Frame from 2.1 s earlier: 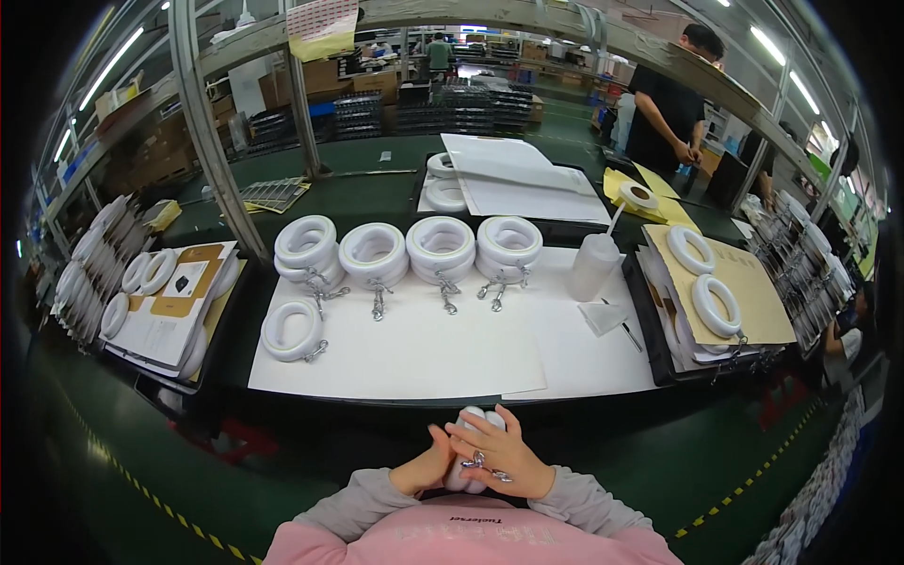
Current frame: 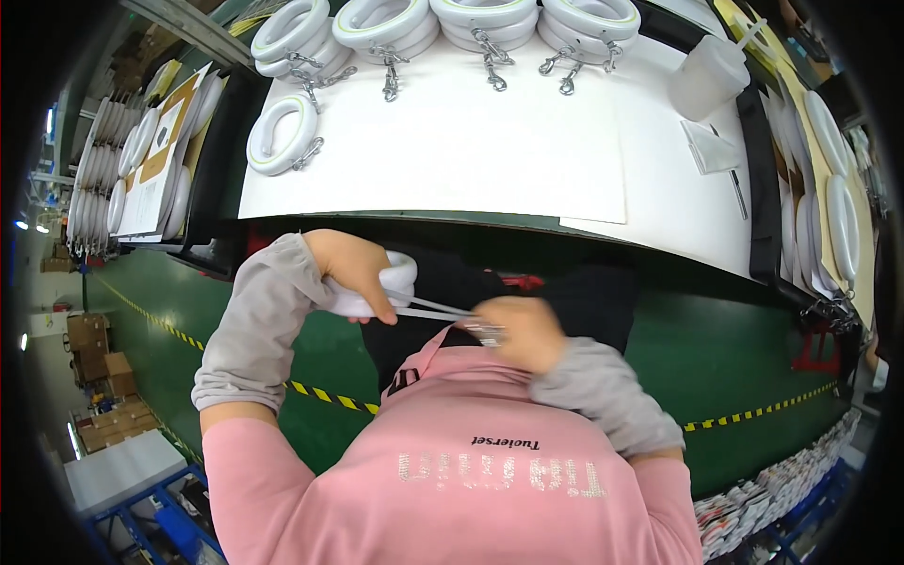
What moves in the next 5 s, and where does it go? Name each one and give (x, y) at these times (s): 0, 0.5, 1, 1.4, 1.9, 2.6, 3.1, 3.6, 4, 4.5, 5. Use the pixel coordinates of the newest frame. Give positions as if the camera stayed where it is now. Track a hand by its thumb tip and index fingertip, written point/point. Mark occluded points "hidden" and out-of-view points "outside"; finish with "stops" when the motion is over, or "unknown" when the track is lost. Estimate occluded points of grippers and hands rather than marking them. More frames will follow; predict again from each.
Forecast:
pair of white ring-shaped retractable leashes: (373, 284) (356, 274) (389, 291) (361, 274) (374, 289) (350, 295) (356, 295) (364, 294) (407, 289) (336, 110) (375, 102)
left hand: (389, 321)/(380, 311) (366, 303)/(360, 299) (416, 328)/(403, 317) (366, 299)/(361, 298) (395, 321)/(385, 313) (389, 255)/(362, 309) (405, 257)/(374, 302) (419, 252)/(397, 312) (413, 237)/(431, 297) (373, 148)/(361, 132) (378, 163)/(383, 131)
right hand: (478, 327)/(480, 322) (734, 395)/(742, 395) (549, 320)/(544, 314) (751, 408)/(755, 403) (453, 324)/(461, 322) (683, 353)/(685, 359) (727, 319)/(714, 335) (771, 321)/(760, 322) (574, 388)/(608, 317) unknown

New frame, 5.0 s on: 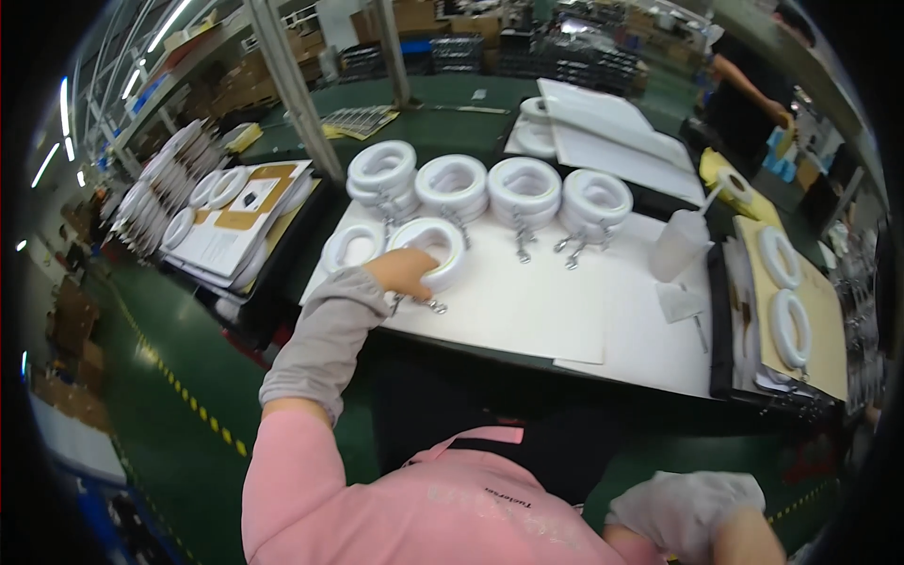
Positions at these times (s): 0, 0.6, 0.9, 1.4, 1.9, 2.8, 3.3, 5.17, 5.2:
pair of white ring-shaped retractable leashes: (218, 188) (218, 188) (218, 188) (218, 188) (218, 188) (218, 188) (212, 192) (545, 335) (545, 334)
left hand: (422, 299)/(428, 276) (515, 324)/(513, 305) (512, 326)/(511, 314) (514, 329)/(513, 318) (397, 276)/(388, 253) (268, 269)/(260, 270) (248, 178)/(241, 182) (544, 392)/(556, 357) (542, 393)/(555, 361)

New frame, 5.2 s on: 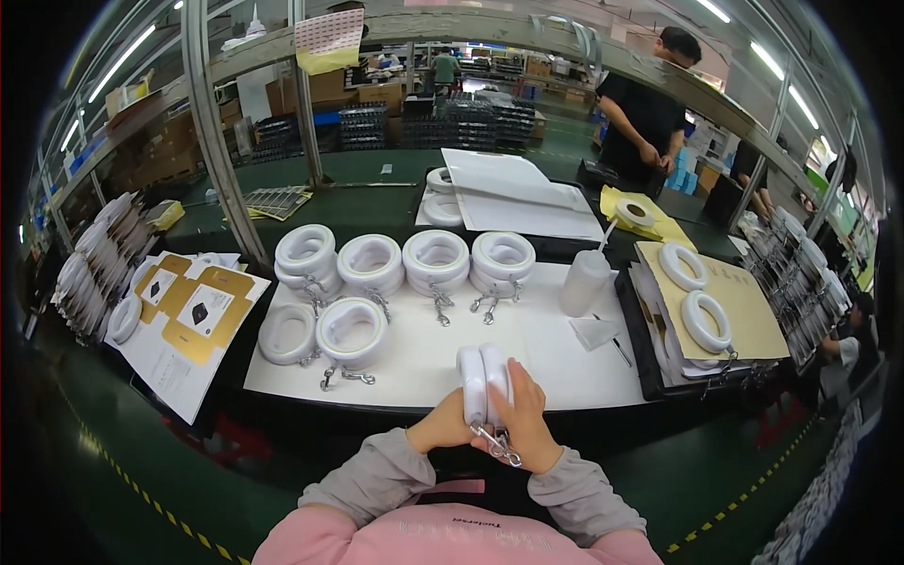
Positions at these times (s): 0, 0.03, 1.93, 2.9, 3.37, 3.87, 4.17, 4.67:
pair of white ring-shaped retractable leashes: (483, 384) (484, 384) (344, 451) (342, 458) (390, 454) (353, 448) (376, 449) (378, 453)
left hand: (493, 435)/(497, 403) (492, 436)/(498, 406) (339, 483)/(331, 474) (344, 487)/(336, 478) (401, 484)/(390, 477) (360, 468)/(352, 466) (379, 475)/(365, 469) (397, 478)/(383, 480)
right hand: (472, 440)/(490, 384) (470, 441)/(483, 390) (652, 451)/(652, 445) (631, 495)/(638, 492) (468, 494)/(468, 494) (683, 478)/(680, 478) (440, 492)/(441, 485) (521, 485)/(525, 482)

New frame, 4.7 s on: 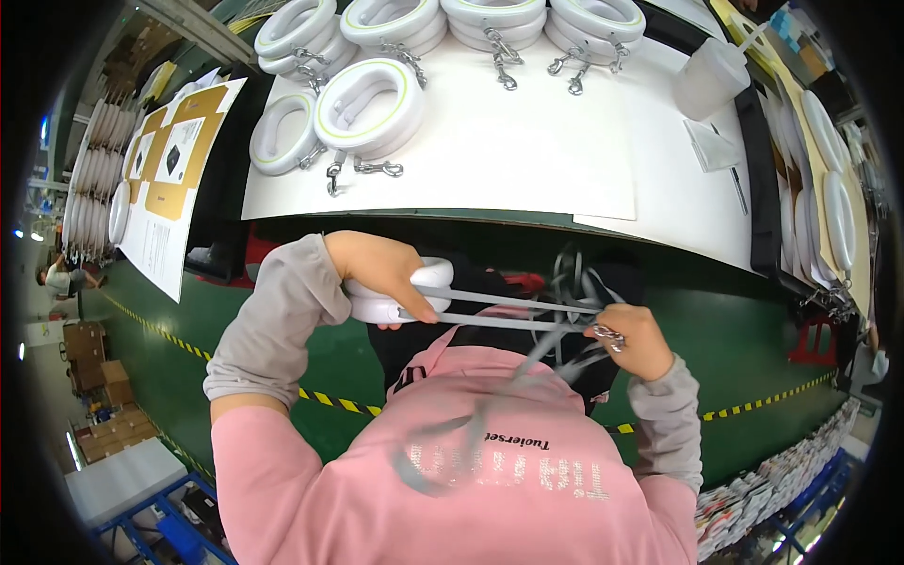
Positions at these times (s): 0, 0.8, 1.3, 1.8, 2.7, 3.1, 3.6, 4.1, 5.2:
pair of white ring-shaped retractable leashes: (401, 291) (407, 295) (399, 295) (438, 307) (475, 94) stops
left hand: (431, 322)/(415, 318) (452, 262)/(418, 308) (438, 234)/(420, 312) (482, 238)/(468, 310) (489, 154)/(476, 124) (660, 328)/(686, 309) (630, 557)/(654, 549) (619, 525)/(645, 520) (190, 267)/(170, 240)
right hand: (592, 338)/(597, 334) (761, 317)/(753, 320) (796, 322)/(787, 323) (706, 262)/(642, 242) (626, 181)/(636, 162) (634, 186)/(639, 173) (634, 188)/(636, 175) (640, 189)/(639, 184) (562, 193)/(556, 184)

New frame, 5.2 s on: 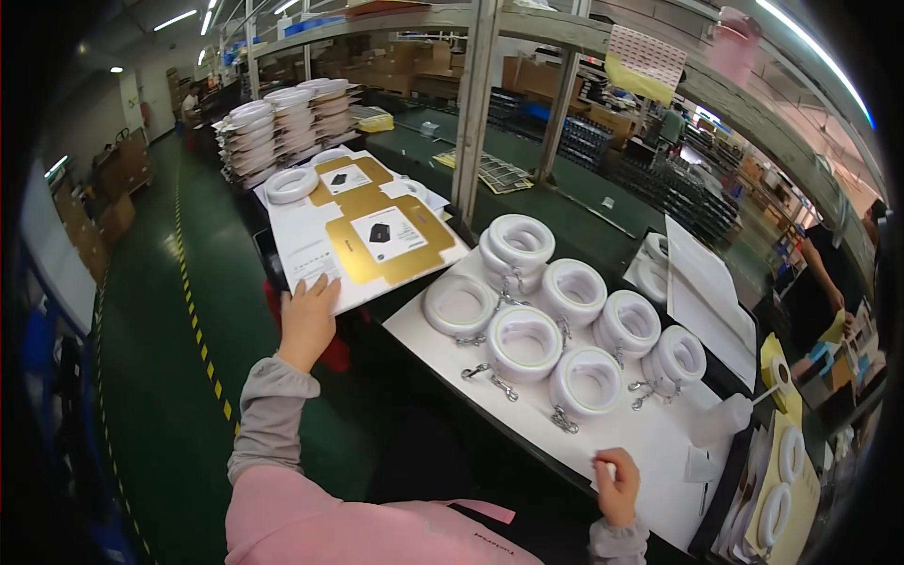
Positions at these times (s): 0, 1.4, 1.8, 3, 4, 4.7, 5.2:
pair of white ring-shaped retractable leashes: (291, 184) (316, 181) (291, 208) (442, 264) (624, 474) (537, 512) (530, 524)
white and gold flattened cardboard sheet: (360, 229) (714, 260) (677, 283) (715, 302) stops
left hand: (333, 311)/(341, 281) (282, 165)/(303, 165) (307, 192)/(308, 192) (432, 278)/(438, 252) (605, 506)/(630, 480) (524, 527)/(544, 523) (542, 507)/(543, 518)
right hand: (598, 465)/(598, 458) (714, 351)/(722, 339) (685, 314)/(691, 309) (552, 419)/(553, 404) (578, 511)/(616, 482) (528, 523)/(544, 494) (517, 514)/(539, 483)

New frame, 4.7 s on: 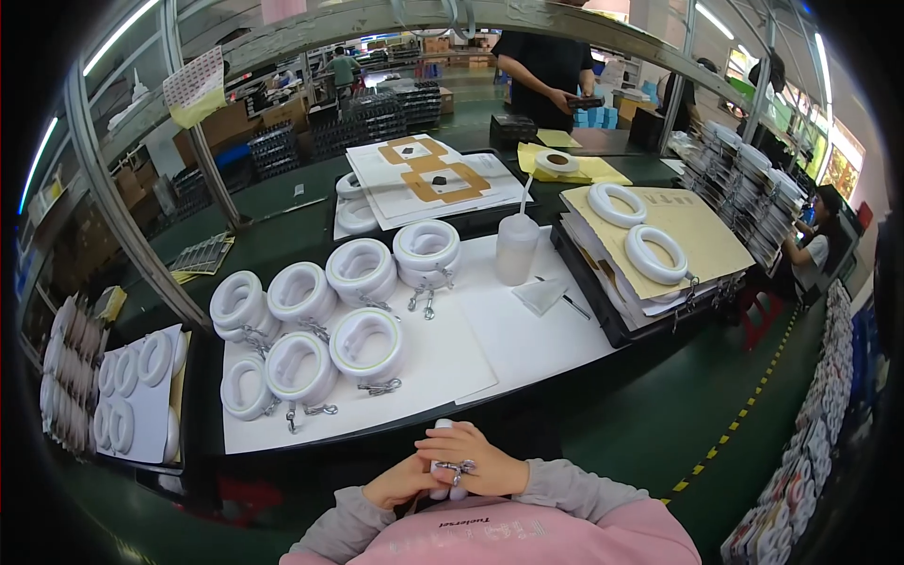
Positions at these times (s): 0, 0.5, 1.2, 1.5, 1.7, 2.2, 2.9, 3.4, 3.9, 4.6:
pair of white ring-shaped retractable leashes: (448, 460) (462, 469) (486, 454) (469, 466) (458, 468) (451, 478) (337, 499) (373, 476) (342, 483) (374, 471)
left hand: (448, 482)/(462, 461) (453, 449)/(466, 454) (484, 431)/(497, 429) (488, 447)/(497, 442) (475, 447)/(480, 447) (463, 458)/(474, 473) (353, 518)/(350, 517) (388, 502)/(374, 492) (363, 502)/(355, 499) (397, 500)/(378, 489)
right hand: (440, 479)/(422, 451) (437, 477)/(420, 443) (478, 456)/(453, 433) (477, 467)/(449, 451) (463, 462)/(442, 446) (509, 431)/(475, 431) (776, 356)/(767, 345) (445, 475)/(438, 474) (708, 398)/(706, 395) (442, 487)/(449, 497)

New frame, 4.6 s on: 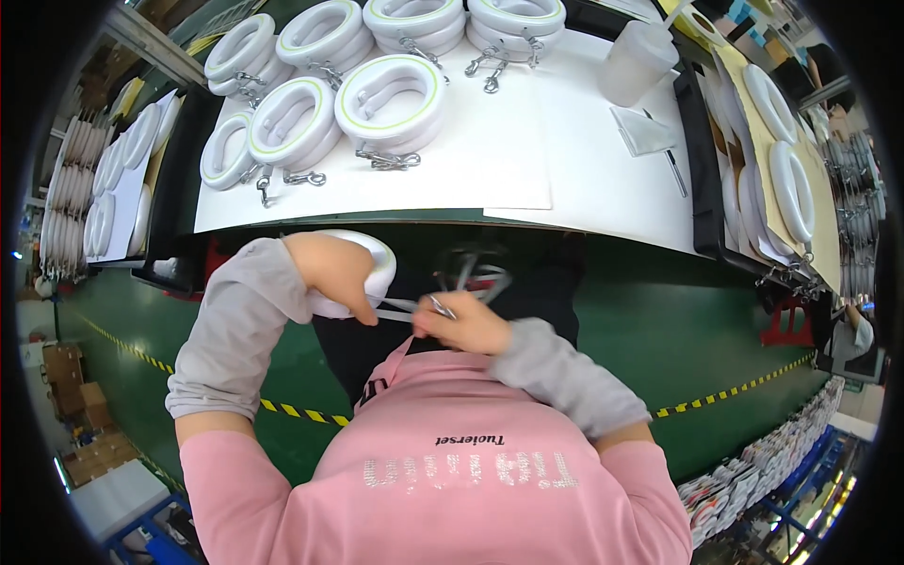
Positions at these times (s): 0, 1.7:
pair of white ring-shaped retractable leashes: (349, 274) (336, 310)
left hand: (364, 323)/(349, 299) (358, 331)/(348, 334)
right hand: (426, 320)/(430, 334) (639, 323)/(641, 327)

